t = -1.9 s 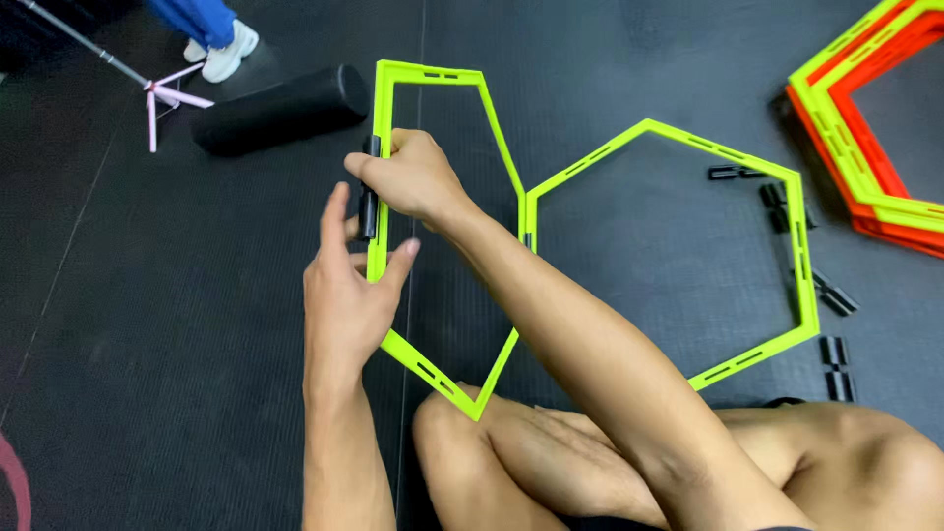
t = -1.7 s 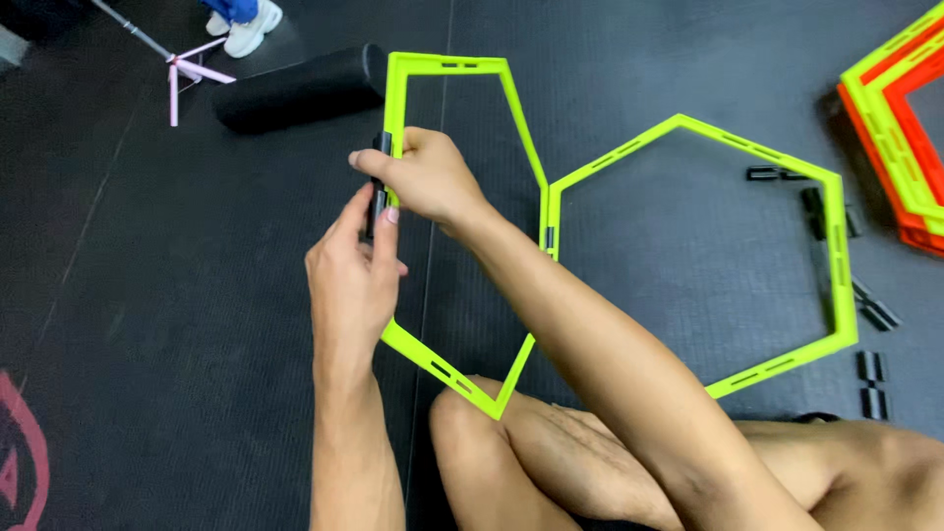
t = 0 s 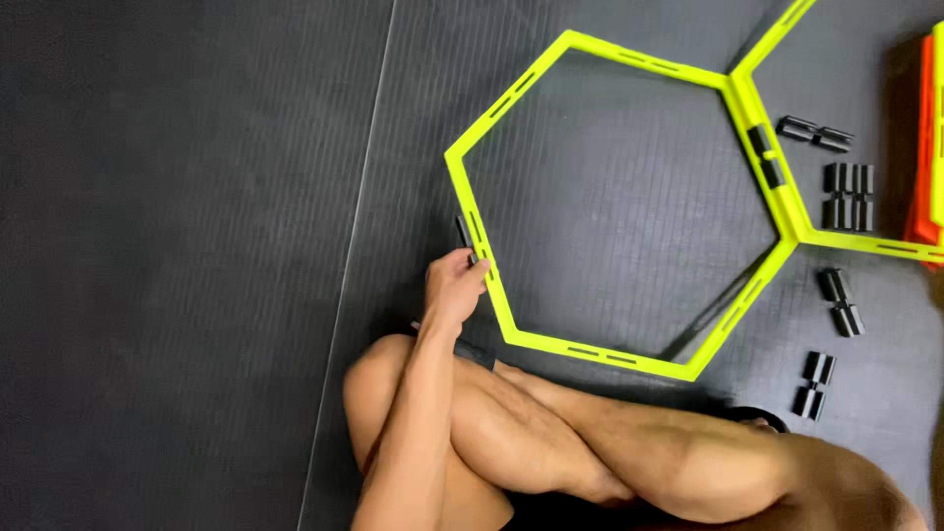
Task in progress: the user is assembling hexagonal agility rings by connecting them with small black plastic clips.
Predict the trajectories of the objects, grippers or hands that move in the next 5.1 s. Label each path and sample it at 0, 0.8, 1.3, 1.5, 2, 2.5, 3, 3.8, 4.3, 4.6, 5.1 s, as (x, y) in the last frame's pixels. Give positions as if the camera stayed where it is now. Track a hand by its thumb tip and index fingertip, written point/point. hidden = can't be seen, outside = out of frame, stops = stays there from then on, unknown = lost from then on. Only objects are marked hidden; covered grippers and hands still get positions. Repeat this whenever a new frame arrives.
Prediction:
neon yellow hexagonal ring: (619, 207) (618, 204) (746, 130) (770, 108) (716, 122) (627, 209) (627, 213) (636, 227) (661, 222) (675, 232) (670, 237)
neon yellow hexagonal ring: (892, 96) (814, 182) hidden hidden hidden (814, 243) (830, 241) (828, 255) hidden hidden hidden
black plastic connector clip: (468, 245) (477, 268) (518, 180) (525, 163) (521, 158) (499, 261) (492, 259) (498, 257) (499, 263) (500, 270) (490, 267)
left hand: (491, 260)/(483, 250) (497, 282)/(493, 269) (536, 203)/(537, 200) (540, 185)/(538, 185) (531, 168)/(540, 168) (511, 262)/(507, 251) (498, 260)/(496, 255) (504, 257)/(499, 249) (516, 269)/(508, 260) (509, 288)/(507, 285) (497, 282)/(497, 282)

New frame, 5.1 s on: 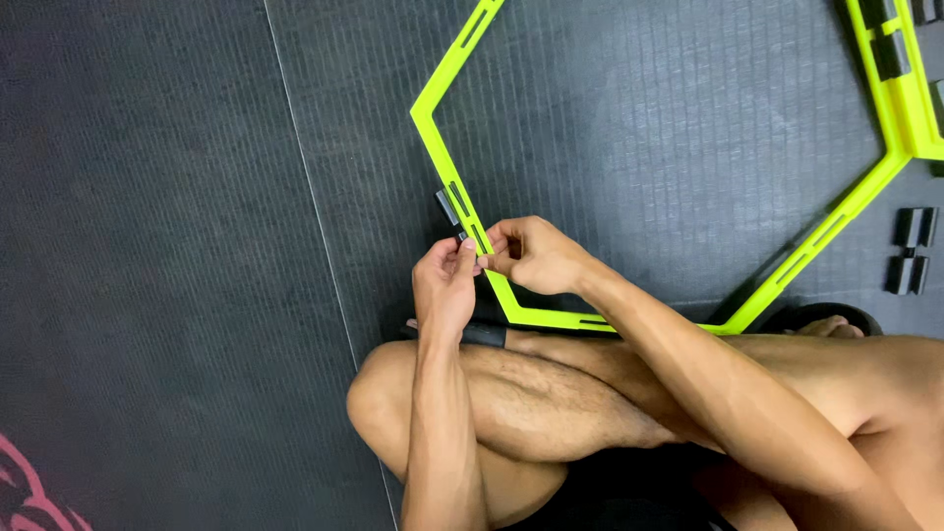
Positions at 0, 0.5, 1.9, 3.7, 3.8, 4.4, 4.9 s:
neon yellow hexagonal ring: (656, 111) (652, 114) (634, 135) (405, 158) (364, 169) (63, 126) (413, 147)
neon yellow hexagonal ring: hidden hidden outside outside outside (456, 141) (456, 141)
black plastic connector clip: (457, 227) (455, 227) (466, 235) (252, 221) (197, 216) outside (584, 101)
left hand: (471, 240)/(475, 238) (471, 237)/(471, 239) (442, 204)/(453, 207) (225, 186)/(207, 176) (180, 193)/(149, 173) outside (617, 139)/(569, 45)
right hand: (476, 264)/(481, 259) (483, 263)/(490, 269) (453, 190)/(465, 218) unknown

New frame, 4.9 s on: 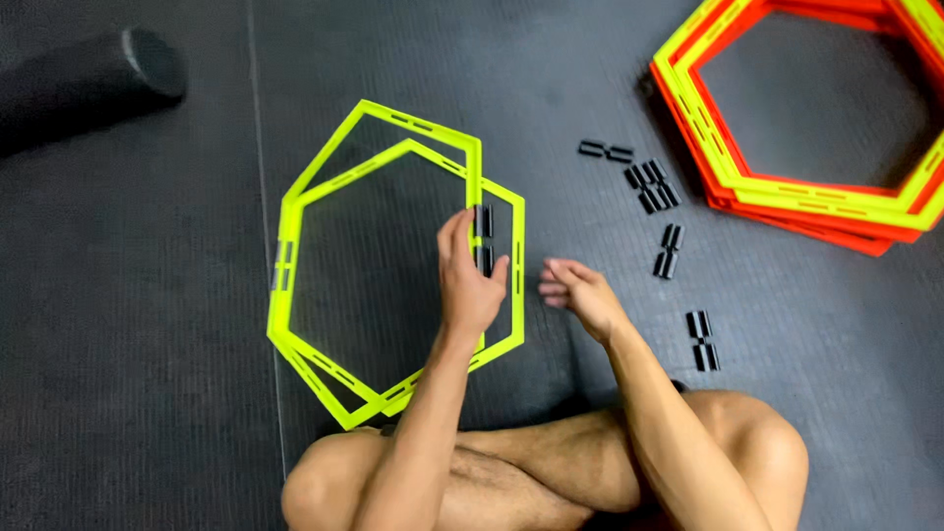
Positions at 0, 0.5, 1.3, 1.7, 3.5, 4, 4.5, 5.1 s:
neon yellow hexagonal ring: (376, 265) (396, 272) (391, 277) (391, 265) (406, 269) (407, 256) (411, 265) (414, 260)
neon yellow hexagonal ring: (811, 96) (811, 96) (811, 96) (811, 96) (748, 279) (748, 316) (749, 353) (689, 306)
black plastic connector clip: (482, 240) (516, 272) (517, 277) (507, 267) (542, 278) (543, 254) (548, 277) (548, 276)
left hand: (505, 263)/(470, 211) (525, 304)/(495, 256) (522, 307)/(503, 271) (510, 306)/(490, 267) (543, 294)/(541, 286) (539, 285)/(542, 266) (556, 320)/(535, 290) (543, 291)/(546, 301)
right hand: (549, 266)/(547, 268) (517, 280)/(517, 273) (518, 283)/(520, 277) (651, 196)/(668, 184) outside/(935, 434) unknown

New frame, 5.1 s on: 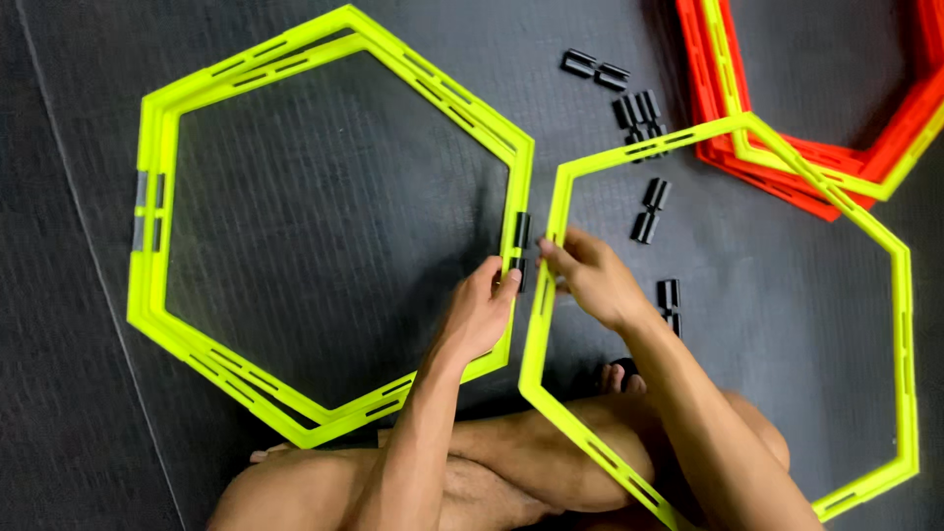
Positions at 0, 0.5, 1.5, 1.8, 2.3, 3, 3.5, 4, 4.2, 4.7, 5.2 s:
neon yellow hexagonal ring: (330, 224) (335, 231) (352, 214) (365, 201) (311, 203) (274, 195) (274, 182) (269, 191) (269, 192) (268, 198) (267, 203)
neon yellow hexagonal ring: (723, 324) (764, 293) (684, 253) (682, 232) (755, 161) (649, 141) (615, 120) (613, 127) (613, 130) (608, 130) (601, 135)
black plastic connector clip: (521, 248) (526, 256) (521, 263) (526, 261) (498, 221) (463, 208) (460, 205) (457, 211) stops
left hand: (517, 272)/(514, 278) (521, 283)/(522, 278) (519, 292)/(517, 292) (519, 283)/(520, 281) (490, 247)/(490, 241) (460, 234)/(459, 220) (459, 235)/(455, 220) (473, 246)/(456, 218) (473, 245)/(457, 219) (469, 243)/(466, 226) (469, 240)/(466, 232)
right hand: (540, 241)/(539, 250) (546, 300)/(553, 311) (526, 267)/(537, 265) (543, 288)/(539, 285) (655, 122)/(674, 111) (475, 220)/(477, 202) (469, 204)/(476, 187) (464, 202)/(472, 197) (460, 184)/(457, 175) (453, 192)/(454, 192) (462, 191)/(469, 195)

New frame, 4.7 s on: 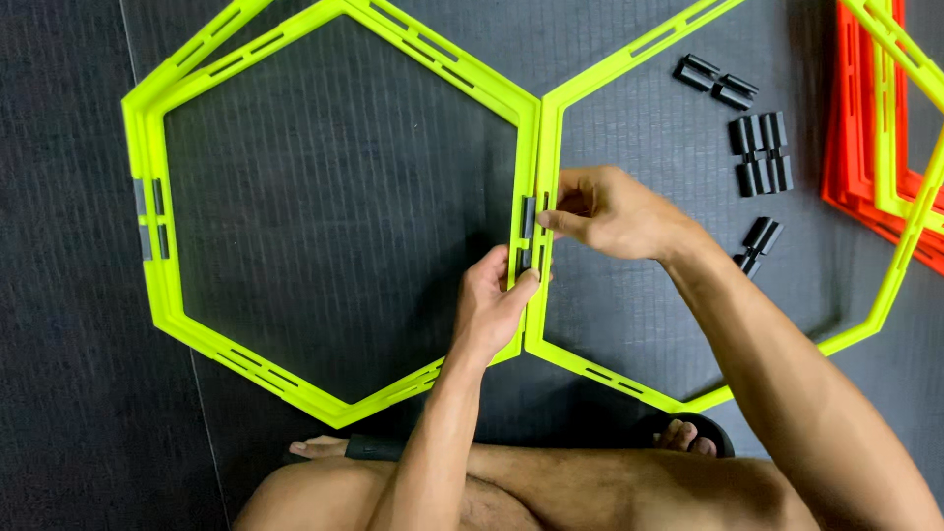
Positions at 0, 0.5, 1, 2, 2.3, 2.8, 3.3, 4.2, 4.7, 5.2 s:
neon yellow hexagonal ring: (333, 199) (332, 202) (331, 206) (328, 197) (323, 205) (319, 201) (318, 200) (346, 208) (352, 208) (352, 218)
neon yellow hexagonal ring: (749, 189) (738, 189) (728, 186) (765, 187) (767, 206) (761, 201) (778, 211) (801, 303) (784, 340) (754, 345)
black plastic connector clip: (527, 240) (528, 239) (530, 239) (532, 226) (527, 224) (531, 223) (533, 227) (555, 262) (549, 271) (547, 275)
left hand: (538, 274)/(537, 254) (538, 269)/(536, 259) (552, 258)/(551, 267) (540, 247)/(543, 259) (534, 252)/(538, 259) (535, 256)/(537, 255) (537, 257)/(537, 256) (554, 302)/(551, 291) (537, 322)/(521, 311) (573, 449)/(576, 418)
right hand: (533, 222)/(533, 221) (541, 218)/(549, 223) (533, 217)/(533, 211) (537, 121)/(559, 150) (532, 118)/(541, 141) (533, 163)/(532, 163) (523, 208)/(530, 194) (578, 245)/(575, 248) (582, 256)/(570, 266) (578, 245)/(563, 255)

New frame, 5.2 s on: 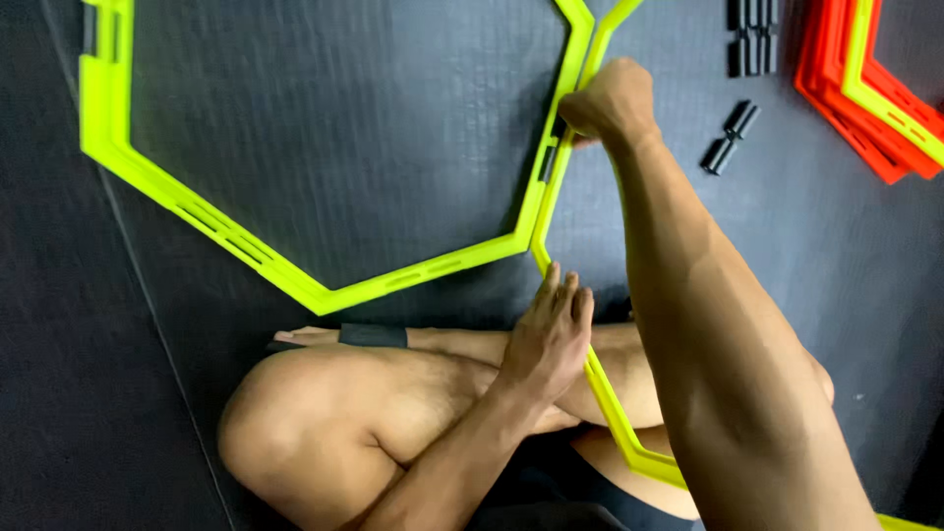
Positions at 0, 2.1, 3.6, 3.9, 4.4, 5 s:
neon yellow hexagonal ring: (332, 66) (332, 66) (451, 76) (472, 88) (464, 87) (453, 88)
neon yellow hexagonal ring: (339, 71) (339, 71) (442, 76) (464, 89) (456, 88) (439, 90)
neon yellow hexagonal ring: (767, 192) (538, 125) (463, 68) (482, 83) (475, 81) (471, 84)
black plastic connector clip: (553, 145) hidden (659, 85) (666, 93) (659, 80) (663, 82)
left hand: (580, 313)/(584, 284) (568, 294)/(578, 284) (313, 186)/(245, 169) (312, 170)/(241, 160) (277, 188)/(251, 170) (289, 149)/(226, 133)
right hand: (590, 109)/(572, 121) (504, 474)/(524, 442) (594, 158)/(634, 119) (611, 160)/(644, 123) (608, 149)/(642, 111) (615, 139)/(644, 120)

